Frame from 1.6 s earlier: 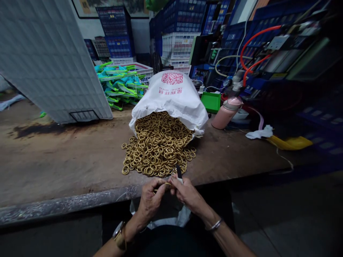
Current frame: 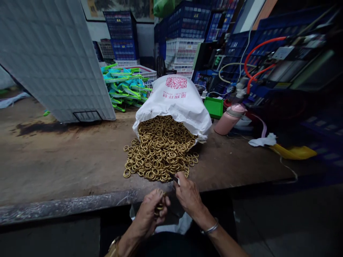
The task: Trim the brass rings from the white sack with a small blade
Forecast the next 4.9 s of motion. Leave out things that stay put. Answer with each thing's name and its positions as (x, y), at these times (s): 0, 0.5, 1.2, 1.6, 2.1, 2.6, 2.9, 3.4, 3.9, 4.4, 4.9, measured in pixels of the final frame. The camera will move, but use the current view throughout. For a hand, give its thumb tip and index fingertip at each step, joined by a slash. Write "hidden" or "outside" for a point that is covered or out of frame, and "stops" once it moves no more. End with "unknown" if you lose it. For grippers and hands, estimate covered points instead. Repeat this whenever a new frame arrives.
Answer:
small blade with white-wrapped handle: (176, 179) (171, 174) (175, 184) (176, 178) (176, 180) (169, 185) (177, 178) (172, 174) (185, 166) (180, 168) (178, 174)
handful of brass rings: (159, 208) (153, 205) hidden hidden hidden hidden hidden (153, 198) (153, 194) (154, 189) (154, 185)
brass ring: hidden hidden (166, 182) (164, 181) (166, 183) (163, 185) (169, 191) hidden hidden hidden hidden
left hand: (164, 192)/(165, 203) (158, 188)/(160, 192) (162, 178)/(164, 180) (165, 180)/(166, 187) (162, 180)/(163, 188) (161, 180)/(161, 185) (164, 188)/(163, 195) (158, 184)/(159, 184) (163, 172)/(161, 177) (167, 180)/(169, 174) (167, 179)/(166, 187)
right hand: (179, 182)/(175, 179) (173, 177)/(172, 178) (170, 183)/(170, 185) (168, 178)/(168, 184) (170, 179)/(168, 183) (175, 191)/(168, 186) (181, 181)/(176, 178) (177, 178)/(173, 174) (176, 167)/(177, 172) (172, 175)/(174, 178) (170, 173)/(171, 179)

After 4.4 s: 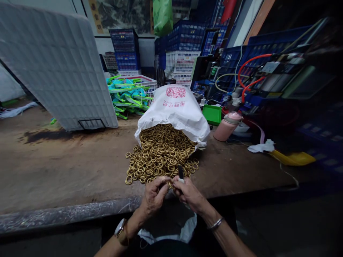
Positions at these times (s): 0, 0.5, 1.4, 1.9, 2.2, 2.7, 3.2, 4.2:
small blade with white-wrapped handle: (181, 175) (179, 181) (172, 190) (200, 170) (200, 160) (205, 163) (185, 182) (175, 199)
handful of brass rings: (156, 196) (156, 192) (160, 201) (163, 207) (162, 205) (165, 205) hidden hidden
brass ring: (170, 183) (168, 186) (166, 189) hidden hidden hidden hidden hidden
brass ring: hidden hidden hidden hidden hidden (198, 163) (174, 195) (168, 198)
left hand: (168, 186)/(170, 181) (168, 186)/(167, 193) (167, 185)/(165, 192) (168, 191)/(169, 199) (168, 190)/(171, 193) (172, 189)/(171, 195) (173, 195)/(177, 194) (168, 196)/(168, 204)
right hand: (173, 181)/(175, 185) (171, 180)/(172, 186) (179, 195)/(171, 191) (202, 175)/(197, 172) (200, 161)/(200, 162) (202, 163)/(200, 165) (176, 190)/(177, 191) (177, 201)/(171, 200)

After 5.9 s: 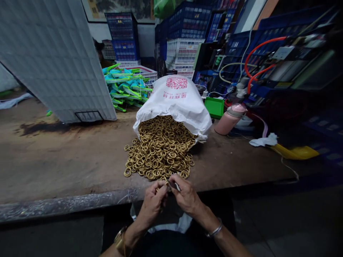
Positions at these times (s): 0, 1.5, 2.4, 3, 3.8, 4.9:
small blade with white-wrapped handle: (175, 186) (167, 191) (194, 159) (178, 181) (174, 187) (167, 192)
handful of brass rings: hidden hidden (157, 208) (158, 204) (154, 195) (152, 195)
brass ring: (167, 183) (159, 189) hidden hidden hidden hidden
brass ring: hidden hidden hidden (171, 178) (164, 187) (158, 190)
left hand: (166, 184)/(167, 189) (164, 187)/(162, 196) (166, 189)/(166, 195) (164, 186)/(164, 190) (164, 189)/(163, 197) (162, 187)/(160, 197)
right hand: (174, 187)/(170, 186) (176, 197)/(168, 191) (195, 161)/(195, 161) (179, 183)/(175, 180) (167, 184)/(167, 189) (175, 197)/(167, 192)

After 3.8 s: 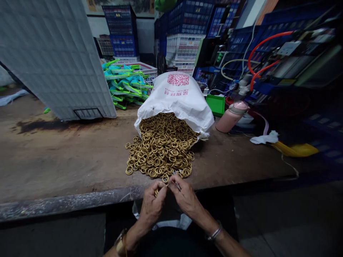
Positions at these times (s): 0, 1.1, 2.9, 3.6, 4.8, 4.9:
small blade with white-wrapped handle: (177, 185) (169, 189) (172, 157) (189, 173) (179, 180) (179, 181)
brass ring: hidden hidden hidden (178, 175) (169, 190) (169, 190)
right hand: (170, 182)/(170, 187) (178, 195)/(170, 190) (178, 160)/(174, 157) (180, 171)/(180, 176) (171, 184)/(173, 193) (171, 185)/(173, 193)

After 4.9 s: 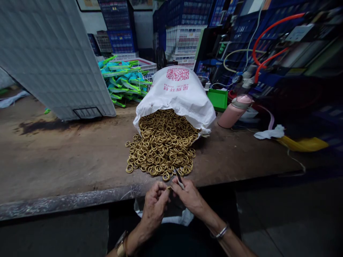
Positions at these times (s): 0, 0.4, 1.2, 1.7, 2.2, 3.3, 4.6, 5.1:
small blade with white-wrapped handle: (179, 178) (180, 181) (181, 180) (168, 174) (171, 182) (174, 175) (173, 157) (172, 159)
brass ring: (169, 188) (168, 188) (167, 195) (153, 199) hidden hidden (153, 198) (154, 192)
left hand: (170, 187)/(168, 193) (166, 188)/(167, 196) (164, 197)/(166, 203) (154, 187)/(157, 192) (165, 181)/(165, 185) (160, 184)/(162, 190) (158, 184)/(161, 181) (159, 178)/(158, 183)
right hand: (171, 183)/(173, 191) (173, 183)/(172, 189) (184, 184)/(177, 180) (171, 178)/(170, 176) (169, 182)/(168, 183) (166, 179)/(165, 185) (178, 161)/(175, 154) (177, 162)/(173, 159)

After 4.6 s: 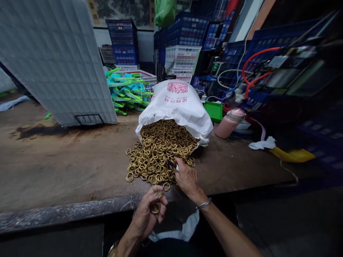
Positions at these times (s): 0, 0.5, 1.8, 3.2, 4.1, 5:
small blade with white-wrapped handle: (174, 166) (172, 167) (180, 179) (176, 180) (178, 183) (175, 169)
brass ring: (155, 208) (156, 202) hidden hidden hidden (154, 197)
left hand: (160, 193)/(162, 190) (161, 187)/(160, 192) (167, 185)/(166, 190) (166, 187)/(166, 195) (165, 194)/(164, 200) (157, 182)/(160, 185)
right hand: (178, 170)/(175, 163) (178, 170)/(173, 167) (170, 181)/(172, 187) (168, 183)/(170, 190) (182, 186)/(177, 183) (176, 171)/(173, 169)

